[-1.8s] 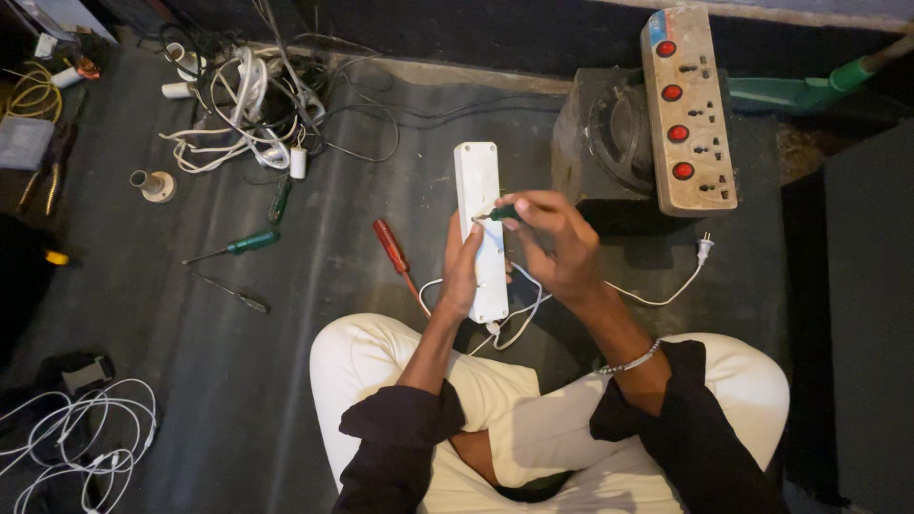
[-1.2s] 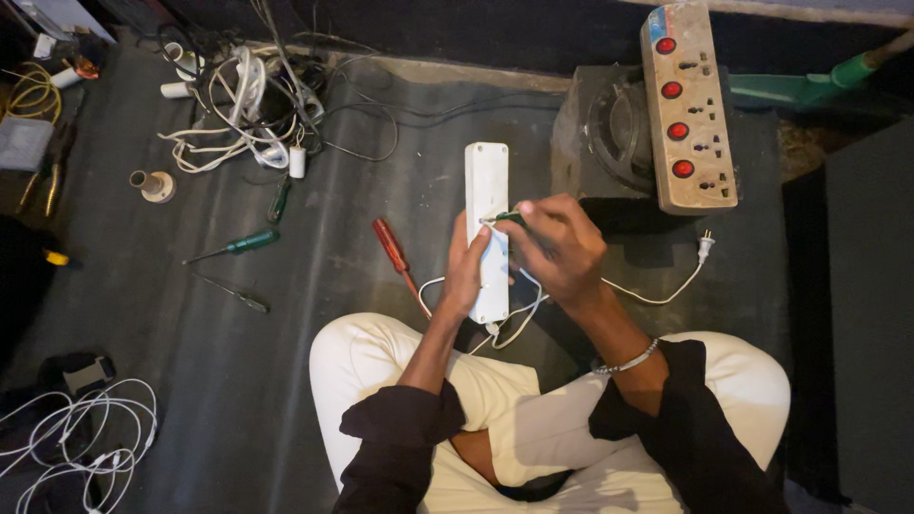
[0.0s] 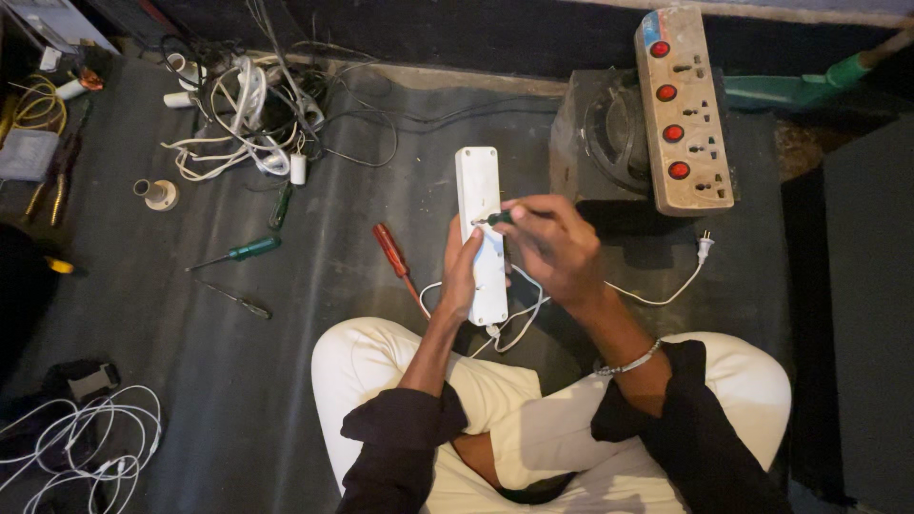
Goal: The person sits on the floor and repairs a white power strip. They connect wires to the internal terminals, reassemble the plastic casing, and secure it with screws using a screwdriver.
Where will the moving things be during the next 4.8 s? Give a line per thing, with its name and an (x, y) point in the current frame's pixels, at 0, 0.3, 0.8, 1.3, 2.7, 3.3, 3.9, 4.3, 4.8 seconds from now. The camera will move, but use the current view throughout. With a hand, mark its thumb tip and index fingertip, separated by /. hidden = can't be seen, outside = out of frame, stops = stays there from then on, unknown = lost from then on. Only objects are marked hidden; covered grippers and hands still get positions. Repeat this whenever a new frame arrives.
green-handled screwdriver: (500, 218) (494, 215) (510, 208) (513, 223) (518, 241) stops
left hand: (477, 229)/(483, 211) (479, 232)/(478, 208) (475, 226)/(474, 210) (471, 225)/(468, 204) stops
right hand: (512, 231)/(516, 207) (511, 231)/(510, 205) (515, 213)/(534, 187) (535, 243)/(513, 220) (511, 256)/(518, 241) (512, 262)/(521, 235) (507, 241)/(530, 243) (510, 249)/(520, 235) (511, 250)/(520, 238)

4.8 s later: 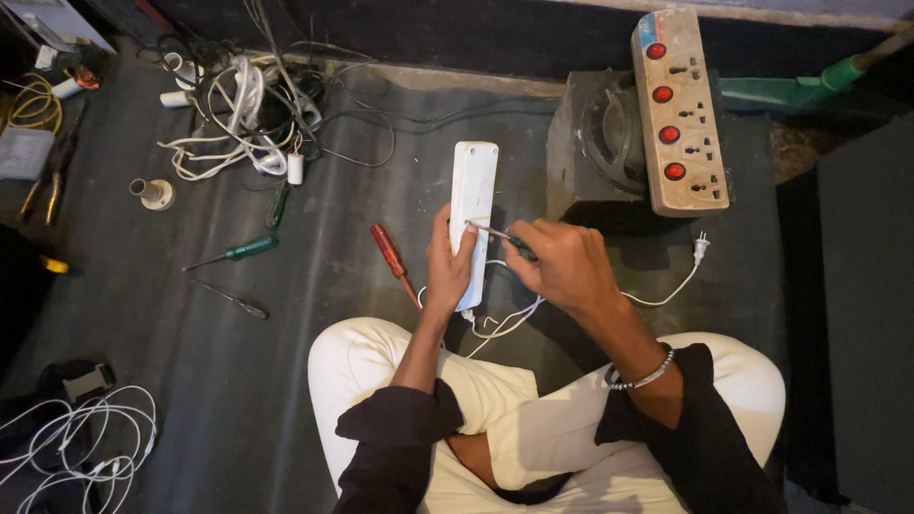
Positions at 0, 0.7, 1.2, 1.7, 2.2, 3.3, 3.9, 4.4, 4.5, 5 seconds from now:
right hand: (507, 248)/(516, 237) (504, 248)/(517, 238) (505, 255)/(505, 240) (501, 260)/(505, 247) (504, 259)/(503, 241) (506, 247)/(500, 248) (504, 251)/(502, 238) (511, 261)/(491, 237) stops

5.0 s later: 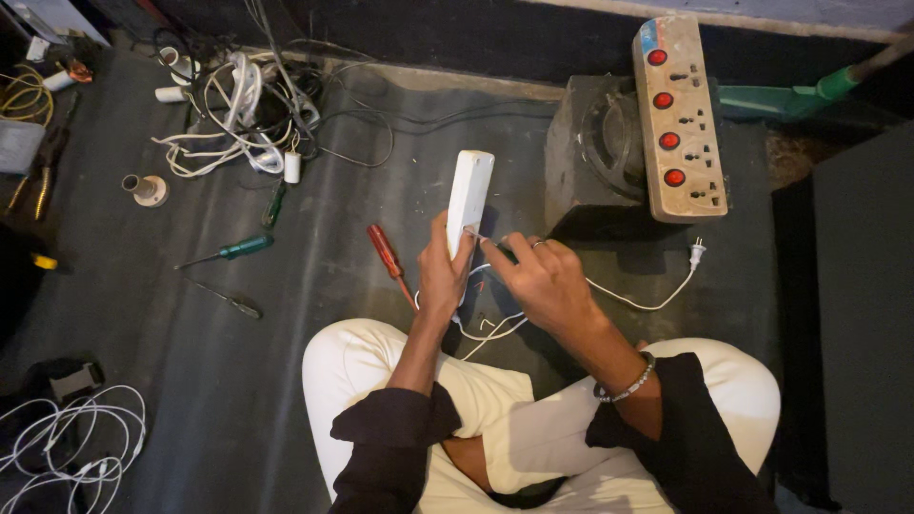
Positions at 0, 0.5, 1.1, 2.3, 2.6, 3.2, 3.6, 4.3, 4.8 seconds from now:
right hand: (511, 268)/(491, 236) (490, 267)/(507, 243) (495, 250)/(512, 243) (514, 255)/(513, 243) (499, 252)/(521, 256) (501, 255)/(515, 244) (507, 238)/(526, 234) (499, 247)/(508, 234) (509, 253)/(497, 234)

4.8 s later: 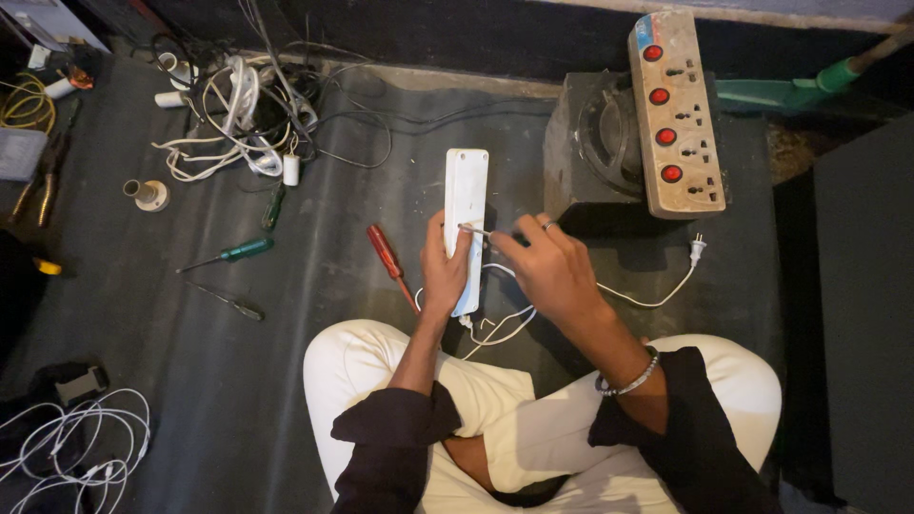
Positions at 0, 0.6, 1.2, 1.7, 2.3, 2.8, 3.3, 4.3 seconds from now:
green-handled screwdriver: (504, 238) (503, 237) (504, 239) (502, 242) (503, 239) (503, 241) (503, 239) (513, 222)
left hand: (466, 225)/(456, 211) (464, 226)/(451, 211) (463, 226)/(450, 210) (465, 226)/(453, 211) (466, 227)/(453, 212) (466, 227)/(451, 210) (466, 227)/(453, 209) (474, 245)/(461, 198)
right hand: (507, 251)/(494, 232) (511, 251)/(500, 230) (502, 249)/(505, 235) (509, 256)/(501, 233) (502, 253)/(507, 236) (499, 255)/(505, 236) (502, 252)/(506, 228) (516, 233)/(526, 219)

